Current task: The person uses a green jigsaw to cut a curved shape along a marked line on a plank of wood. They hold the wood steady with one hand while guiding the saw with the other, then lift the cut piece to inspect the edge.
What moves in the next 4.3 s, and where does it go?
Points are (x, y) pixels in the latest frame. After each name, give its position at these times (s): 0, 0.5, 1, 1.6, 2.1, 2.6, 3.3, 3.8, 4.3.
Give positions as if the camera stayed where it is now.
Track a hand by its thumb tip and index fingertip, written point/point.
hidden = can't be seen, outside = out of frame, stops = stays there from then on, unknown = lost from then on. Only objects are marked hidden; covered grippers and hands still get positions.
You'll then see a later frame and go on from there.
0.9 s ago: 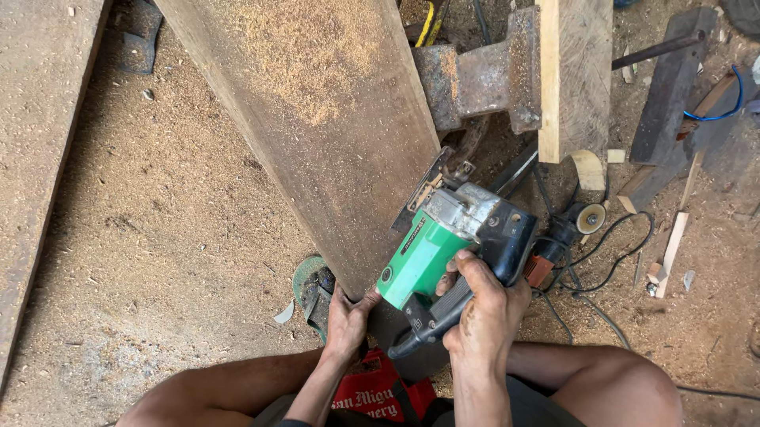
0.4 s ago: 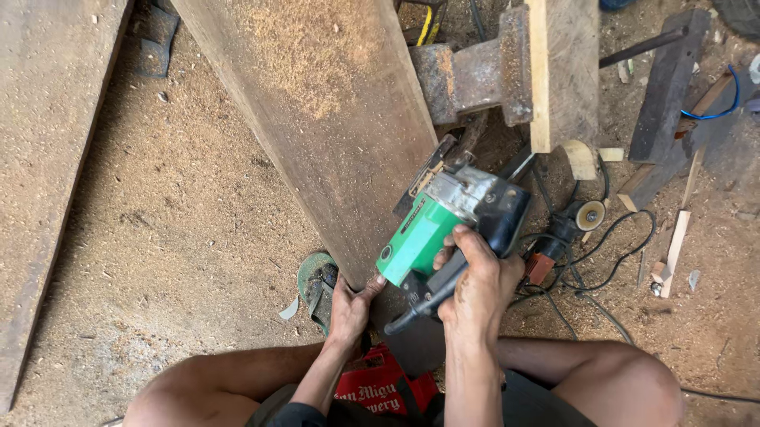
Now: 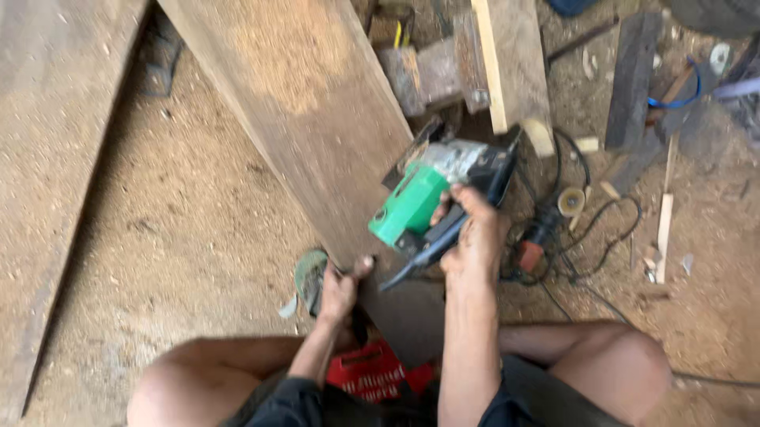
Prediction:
green jigsaw: (437, 195) (540, 276) (530, 272) (525, 271) (516, 273) (515, 274) (461, 299) (435, 292) (438, 300)
wide wooden plank with curved cutout: (318, 119) (342, 179) (322, 180) (321, 195) stops
curved cut wood piece: hidden (459, 273) (459, 273) (459, 273) (415, 230) (461, 283) (346, 415) (320, 381) outside
left hand: (371, 265)/(351, 253) (355, 262)/(332, 257) (350, 242)/(337, 236) (415, 271)/(403, 256) (410, 210)/(367, 214) (424, 243)/(410, 229) (352, 269)/(385, 269) (308, 257)/(346, 256) (313, 307)/(331, 301)
right hand: (460, 192)/(457, 189) (554, 277)/(553, 269) (542, 273)/(541, 266) (539, 268)/(538, 261) (529, 272)/(529, 263) (527, 272)/(528, 264) (467, 299)/(466, 288) (438, 293)/(437, 281) (438, 275)/(432, 268)

